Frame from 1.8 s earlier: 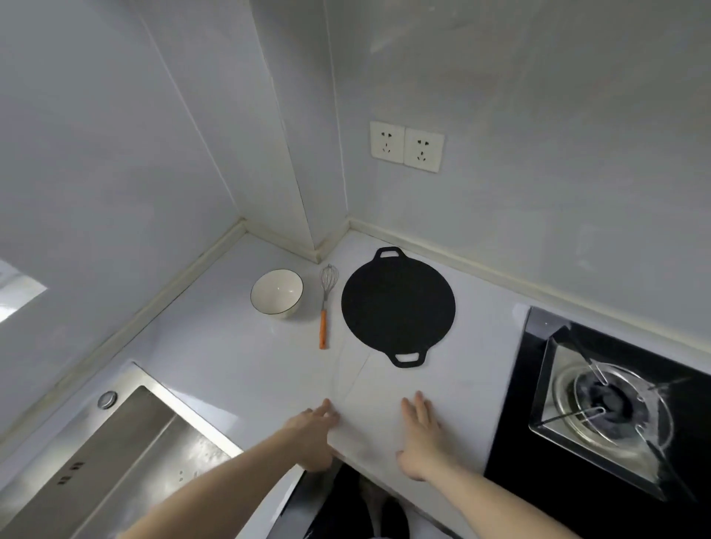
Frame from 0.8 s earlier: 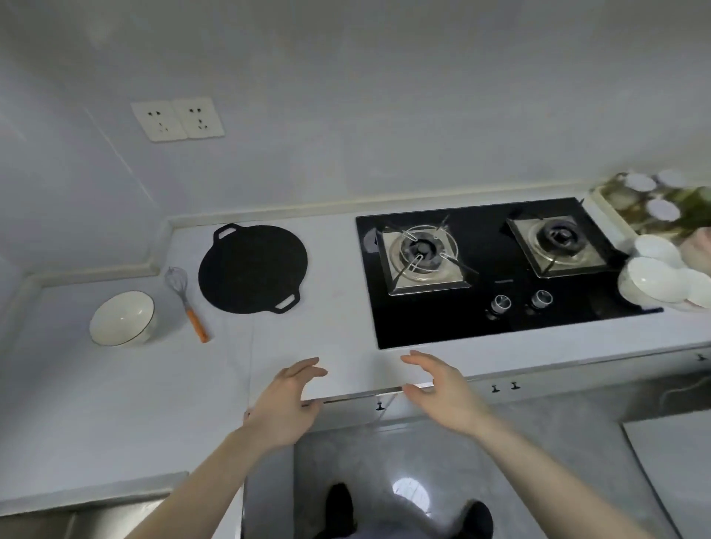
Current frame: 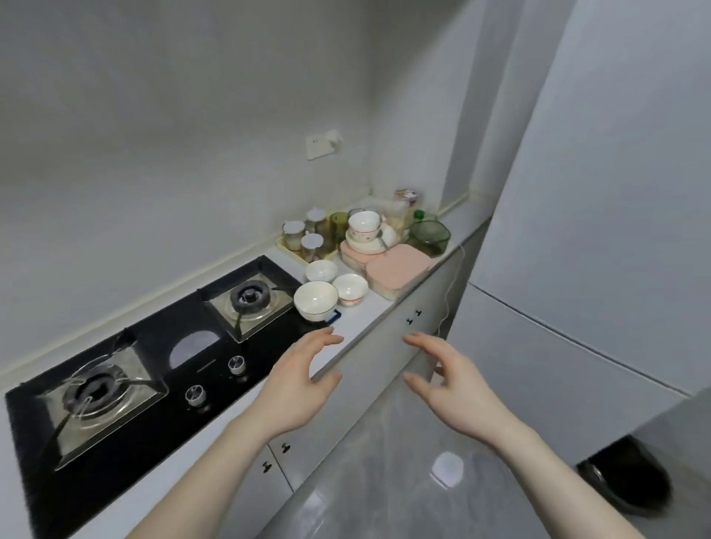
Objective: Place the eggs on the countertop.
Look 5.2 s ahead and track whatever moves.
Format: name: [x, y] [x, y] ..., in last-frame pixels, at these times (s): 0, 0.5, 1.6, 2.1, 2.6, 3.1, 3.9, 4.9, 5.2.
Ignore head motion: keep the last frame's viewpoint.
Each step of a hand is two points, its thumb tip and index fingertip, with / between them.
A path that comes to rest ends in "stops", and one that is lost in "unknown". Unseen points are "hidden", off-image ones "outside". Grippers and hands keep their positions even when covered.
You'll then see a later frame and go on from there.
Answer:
white upper fridge door: [617, 189] [617, 189] [696, 130] [696, 120] [668, 125] [702, 164] outside stops
brown egg: hidden hidden hidden hidden hidden hidden [646, 255] outside outside
left hand: [337, 372]/[343, 338] [461, 256]/[468, 233] [540, 142]/[528, 143] [529, 151]/[519, 152] [513, 165]/[505, 178] [507, 183]/[516, 203] [508, 211]/[517, 219] outside outside
right hand: [406, 375]/[403, 338] [519, 284]/[522, 258] [590, 214]/[599, 191] [583, 216]/[588, 194] [531, 230]/[539, 207] [460, 254]/[465, 235] [527, 286]/[550, 265] [690, 342]/outside outside

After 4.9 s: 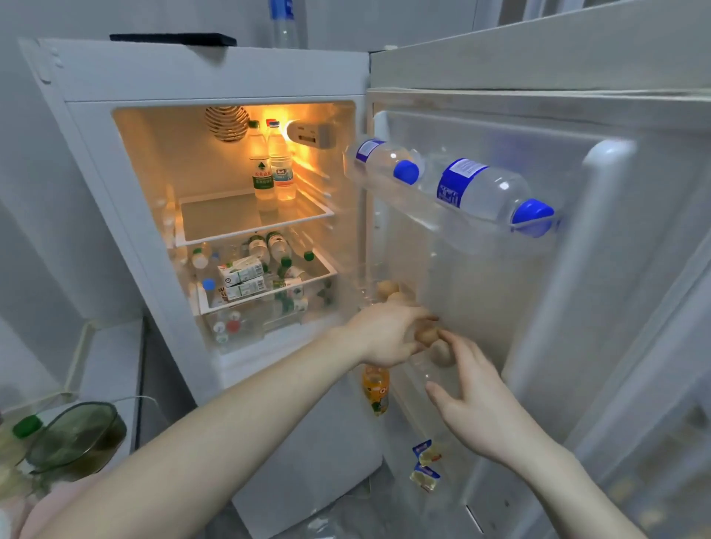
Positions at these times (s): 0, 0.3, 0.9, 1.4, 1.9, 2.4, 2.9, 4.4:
brown egg: [427, 332] [440, 332] [439, 322] [362, 334] [224, 425] outside hidden hidden
pale cream egg: [441, 352] [441, 352] [459, 346] [447, 347] [313, 387] [146, 503] outside hidden
left hand: [422, 343]/[436, 311] [441, 337]/[451, 322] [423, 331]/[438, 318] [364, 346]/[369, 316] [233, 438]/[228, 407] outside unknown
right hand: [429, 383]/[432, 330] [442, 370]/[448, 327] [447, 355]/[454, 338] [439, 357]/[440, 338] [307, 395]/[298, 368] [146, 524]/[125, 509] outside unknown

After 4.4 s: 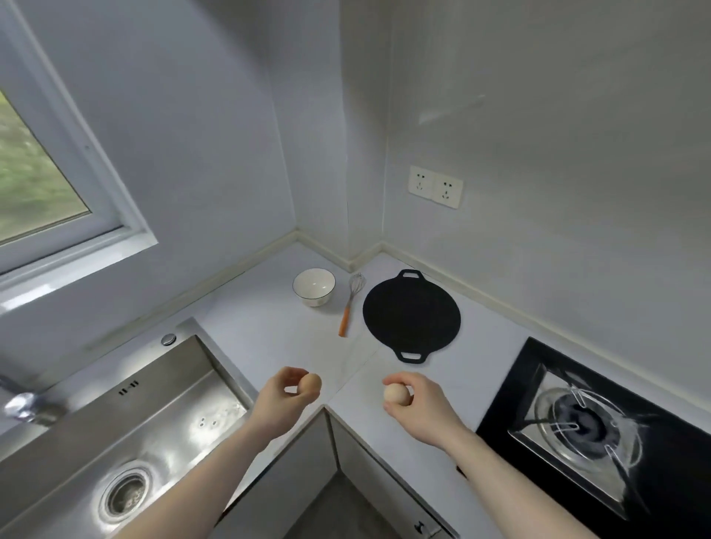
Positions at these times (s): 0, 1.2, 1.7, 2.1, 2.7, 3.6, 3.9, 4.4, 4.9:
brown egg: [310, 385] [304, 319] [311, 316] [311, 318] [313, 322] [313, 322] [313, 322] hidden hidden
pale cream egg: [397, 395] [327, 321] [326, 316] [325, 316] [326, 317] [326, 317] [326, 317] hidden hidden
left hand: [319, 386]/[310, 377] [309, 321]/[305, 318] [313, 323]/[308, 315] [310, 326]/[306, 316] [301, 332]/[301, 320] [357, 358]/[369, 337] [501, 482]/[532, 459] unknown
right hand: [389, 403]/[383, 382] [325, 323]/[324, 315] [325, 320]/[324, 311] [324, 319]/[325, 308] [327, 326]/[327, 311] [395, 382]/[411, 353] outside/[584, 513] unknown

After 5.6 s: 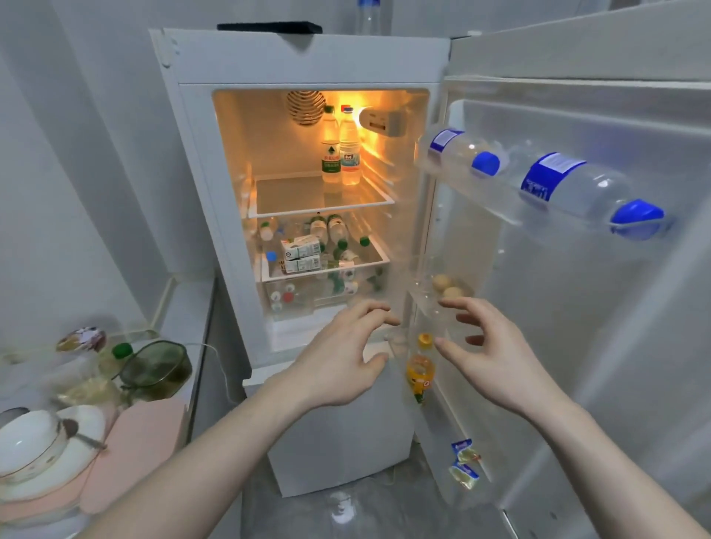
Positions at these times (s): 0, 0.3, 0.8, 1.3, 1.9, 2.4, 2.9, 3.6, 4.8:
light tan egg: [442, 282] [442, 282] [447, 280] [414, 251] [373, 263] [314, 301] [179, 432] hidden hidden
light tan egg: [453, 295] [453, 295] [453, 295] [454, 295] [428, 291] [403, 288] [257, 402] outside hidden
left hand: [384, 351]/[398, 320] [419, 289]/[427, 266] [446, 286]/[453, 272] [417, 261]/[420, 239] [374, 274]/[377, 249] [318, 311]/[316, 285] [188, 445]/[175, 414] unknown
right hand: [438, 341]/[439, 303] [441, 304]/[443, 271] [452, 298]/[451, 274] [441, 290]/[434, 269] [455, 294]/[448, 296] [388, 292]/[384, 279] [248, 406]/[234, 399] outside unknown

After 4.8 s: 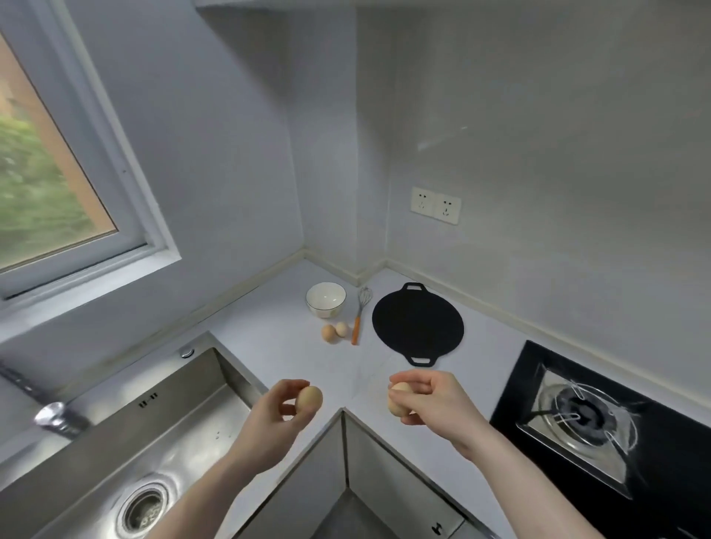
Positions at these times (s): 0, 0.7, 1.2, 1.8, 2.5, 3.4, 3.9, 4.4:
light tan egg: [310, 399] [296, 349] [285, 333] [288, 326] [297, 321] [301, 325] [300, 327] [302, 331]
light tan egg: [400, 398] [348, 344] [316, 324] [307, 322] [313, 325] [319, 324] stops
left hand: [317, 397]/[310, 386] [302, 353]/[294, 341] [288, 334]/[285, 327] [291, 326]/[288, 322] [300, 325]/[297, 318] [299, 336]/[295, 321] [298, 340]/[292, 323] [296, 338]/[298, 326]
right hand: [395, 394]/[392, 382] [344, 349]/[341, 337] [312, 323]/[313, 318] [304, 315]/[302, 310] [308, 321]/[310, 316] [327, 331]/[328, 316] [328, 337]/[329, 328] [327, 330]/[322, 326]

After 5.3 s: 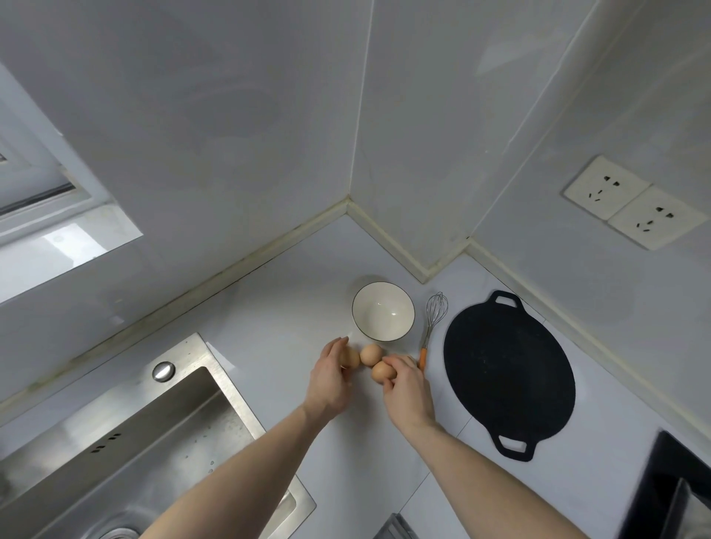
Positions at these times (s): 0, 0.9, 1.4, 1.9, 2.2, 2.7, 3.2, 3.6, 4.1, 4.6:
light tan egg: [349, 357] [343, 365] [343, 365] [334, 373] [347, 352] [351, 340] [346, 338] [347, 338] [347, 341] [348, 345]
left hand: [342, 373]/[344, 340] [333, 453]/[338, 407] [336, 486]/[330, 436] [338, 387]/[322, 391] [350, 364]/[346, 366] [354, 353]/[345, 343] [351, 358]/[335, 332] [346, 364]/[333, 331] [343, 369]/[330, 333] [342, 367]/[328, 335]
right hand: [386, 377]/[382, 359] [421, 470]/[421, 422] outside/[457, 500] [449, 510]/[451, 458] [448, 475]/[452, 430] [438, 438]/[441, 402] [440, 452]/[442, 413] [446, 457]/[449, 418] [454, 465]/[456, 425] [461, 477]/[466, 438]

